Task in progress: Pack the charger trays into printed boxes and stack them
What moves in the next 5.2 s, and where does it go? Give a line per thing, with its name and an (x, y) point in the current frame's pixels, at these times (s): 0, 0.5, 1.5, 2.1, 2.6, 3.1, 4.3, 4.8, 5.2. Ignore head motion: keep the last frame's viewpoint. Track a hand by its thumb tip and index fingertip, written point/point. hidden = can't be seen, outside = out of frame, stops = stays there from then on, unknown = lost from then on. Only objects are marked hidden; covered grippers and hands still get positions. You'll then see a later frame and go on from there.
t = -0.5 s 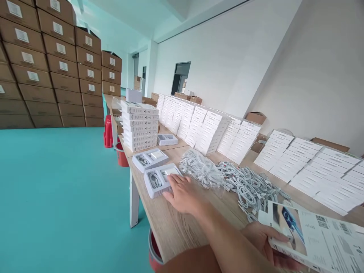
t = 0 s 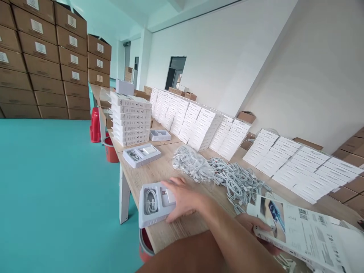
white printed charger box: hidden (263, 204) (257, 187) (258, 190) (262, 196) (277, 197) outside outside outside
white tray with charger and cable: (159, 202) (317, 210) outside (348, 229) (324, 237) (310, 211) hidden hidden hidden
right hand: (166, 227)/(162, 181) (324, 244)/(340, 199) outside outside (335, 272)/(330, 216) (336, 227)/(319, 212) outside outside outside

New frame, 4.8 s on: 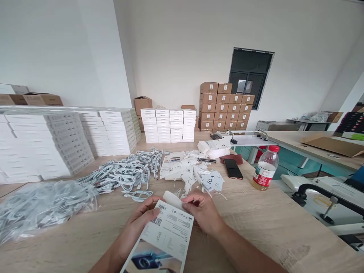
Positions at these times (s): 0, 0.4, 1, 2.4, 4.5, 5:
white printed charger box: (162, 241) (169, 242) (166, 246) (161, 230) hidden hidden
left hand: (161, 207)/(164, 202) (168, 214)/(172, 208) (166, 213)/(169, 206) (149, 193)/(154, 186) unknown
right hand: (182, 204)/(181, 203) (179, 206)/(180, 211) (178, 211)/(176, 218) (181, 202)/(176, 191) unknown

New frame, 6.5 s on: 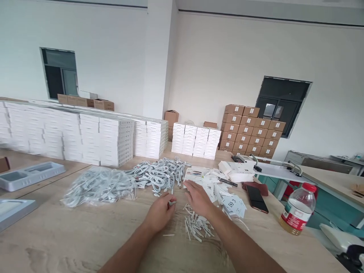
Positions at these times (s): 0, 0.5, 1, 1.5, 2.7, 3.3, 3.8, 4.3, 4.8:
flat printed box with green side: (196, 175) (194, 180) (189, 177) (184, 250) (187, 258) (186, 260) (190, 265) stops
left hand: (173, 204)/(177, 204) (174, 206)/(179, 205) (163, 184)/(173, 191) (181, 231)/(194, 225) (188, 237)/(199, 227) (188, 238)/(200, 226) (189, 245)/(200, 236) stops
right hand: (188, 194)/(184, 185) (192, 189)/(194, 179) (195, 182)/(190, 178) (208, 219)/(202, 210) (205, 234)/(200, 239) (206, 227)/(208, 236) (206, 249)/(197, 245) (206, 251)/(198, 250) (206, 251)/(199, 248)

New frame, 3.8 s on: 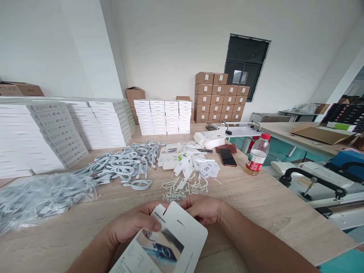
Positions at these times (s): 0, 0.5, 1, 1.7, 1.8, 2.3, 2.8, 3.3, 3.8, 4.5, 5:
flat printed box with green side: (162, 246) (164, 246) (164, 247) (158, 238) (158, 240) (157, 243) (159, 242) (163, 241) (177, 230) (162, 253) (162, 244)
small white hang tab: hidden hidden hidden (181, 185) (181, 185) (181, 185) (181, 185) (180, 185) (177, 190) (178, 215) (172, 206)
left hand: (160, 228)/(174, 212) (159, 230)/(173, 215) (160, 230)/(175, 214) (161, 215)/(172, 200) (162, 215)/(172, 195) (165, 215)/(170, 212) (168, 208)/(171, 211) (167, 194)/(171, 206) (175, 190)/(176, 201) (176, 211)/(175, 219) (171, 202)/(169, 212)
right hand: (179, 223)/(173, 221) (178, 225)/(173, 225) (180, 224)/(174, 223) (192, 183)/(193, 186) (195, 180)/(193, 183) (189, 178)/(184, 180) (191, 174)/(187, 176) (187, 175)/(183, 178) (183, 178)/(180, 182) (184, 174)/(183, 180) (171, 194)/(169, 193)

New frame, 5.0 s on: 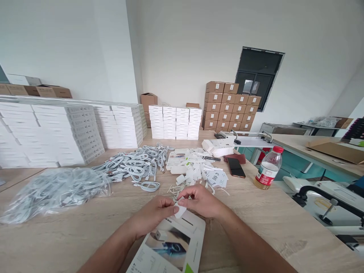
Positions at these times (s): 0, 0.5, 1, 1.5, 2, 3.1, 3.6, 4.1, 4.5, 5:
flat printed box with green side: (169, 246) (166, 236) (174, 239) (180, 237) (176, 241) (174, 235) (178, 238) (180, 227) (175, 227) (170, 227)
small white hang tab: (180, 210) (173, 193) (175, 195) (174, 198) (172, 206) (166, 194) (171, 194) stops
left hand: (180, 205)/(177, 215) (168, 193)/(170, 200) (173, 202)/(176, 207) (176, 203)/(176, 214) (175, 201)/(172, 220) (169, 189)/(170, 208) (175, 192)/(175, 210) (171, 196)/(169, 182) (167, 199)/(172, 192) (170, 197)/(170, 191)
right hand: (180, 198)/(178, 196) (181, 195)/(174, 200) (184, 189)/(178, 189) (181, 193)/(180, 189) (178, 198)/(175, 197) (197, 185)/(194, 187) (175, 198)/(176, 200) (187, 192)/(181, 196) (188, 192)/(181, 197) (185, 194)/(180, 203)

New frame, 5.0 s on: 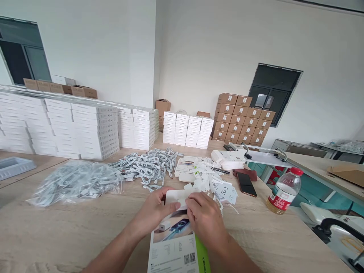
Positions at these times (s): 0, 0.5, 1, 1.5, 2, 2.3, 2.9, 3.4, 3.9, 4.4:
right hand: (195, 203)/(189, 211) (192, 204)/(187, 210) (191, 204)/(192, 189) (191, 202)/(191, 201) (191, 199)/(193, 200) (192, 198)/(192, 185) (191, 198)/(194, 188) (190, 200)/(188, 196) (191, 201)/(190, 194) (191, 202)/(195, 203)

